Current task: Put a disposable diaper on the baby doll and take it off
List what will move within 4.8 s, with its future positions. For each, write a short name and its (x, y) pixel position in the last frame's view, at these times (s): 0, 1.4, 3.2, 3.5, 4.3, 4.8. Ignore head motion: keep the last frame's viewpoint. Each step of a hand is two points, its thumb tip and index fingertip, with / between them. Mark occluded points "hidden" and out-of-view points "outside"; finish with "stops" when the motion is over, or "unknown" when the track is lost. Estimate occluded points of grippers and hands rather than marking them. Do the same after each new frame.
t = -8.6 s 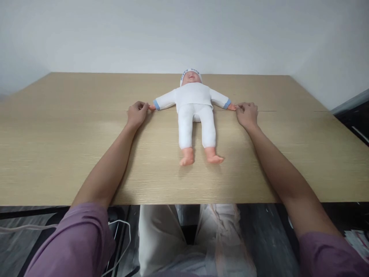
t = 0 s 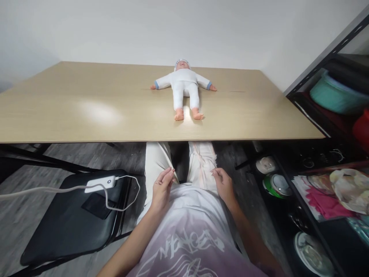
white disposable diaper: (203, 165) (203, 165) (206, 174) (204, 157) (189, 147) (184, 142)
left hand: (173, 172)/(170, 169) (179, 183)/(172, 189) (209, 165)/(206, 163) (205, 166)/(201, 153) (184, 152)/(183, 154) (173, 147)/(178, 142)
right hand: (214, 171)/(212, 173) (186, 181)/(184, 183) (210, 168)/(213, 164) (212, 167)/(216, 155) (199, 140)/(201, 130) (181, 137)/(178, 123)

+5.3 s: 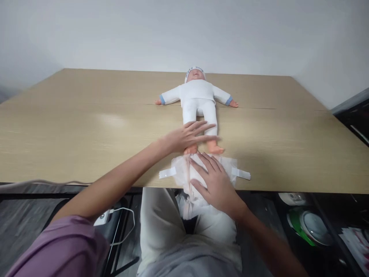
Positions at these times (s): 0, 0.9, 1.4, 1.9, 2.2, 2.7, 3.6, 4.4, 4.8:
baby doll in white outfit: (198, 99) (203, 92) (200, 90) (194, 96) (194, 98) (194, 100) (193, 109) stops
white disposable diaper: (201, 185) (199, 165) (196, 149) (194, 133) (194, 133) (194, 133) (195, 126) (193, 115) (193, 118)
left hand: (188, 142)/(215, 136) (215, 93)/(216, 75) (210, 92)/(213, 75) (204, 125)/(211, 117) (190, 138)/(195, 124) (174, 136)/(187, 135) (186, 127)/(184, 132) unknown
right hand: (192, 180)/(189, 161) (186, 143)/(183, 130) unknown

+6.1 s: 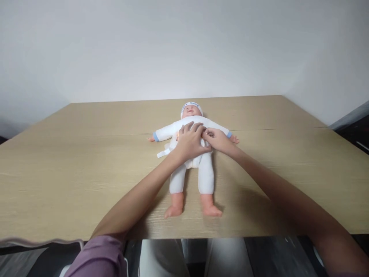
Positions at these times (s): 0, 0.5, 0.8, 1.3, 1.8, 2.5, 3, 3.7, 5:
left hand: (211, 147)/(208, 131) (198, 137)/(196, 127) (171, 146)/(167, 142) (166, 147)/(159, 152) (182, 127)/(182, 138) (176, 138)/(172, 139) (191, 166)/(180, 167) (188, 166)/(185, 168) (189, 160)/(185, 162)
right hand: (201, 133)/(207, 139) (207, 152)/(199, 136) (207, 150)/(199, 135) (178, 142)/(180, 140) (181, 135)/(178, 128) (187, 144)/(180, 140) (199, 167)/(203, 169) (198, 175)/(196, 167) (204, 163)/(206, 165)

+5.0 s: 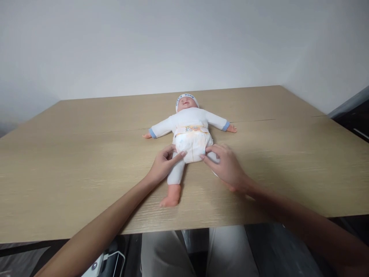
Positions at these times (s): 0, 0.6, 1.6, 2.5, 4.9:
baby doll in white outfit: (191, 129) (191, 129) (223, 183) outside outside
white disposable diaper: (192, 143) (192, 144) (246, 202) outside (226, 222)
left hand: (187, 153)/(183, 155) (171, 147)/(169, 144) (180, 193)/(159, 185) outside outside
right hand: (203, 156)/(205, 157) (215, 140)/(215, 140) (229, 153)/(224, 144) outside (247, 261)/(248, 250)

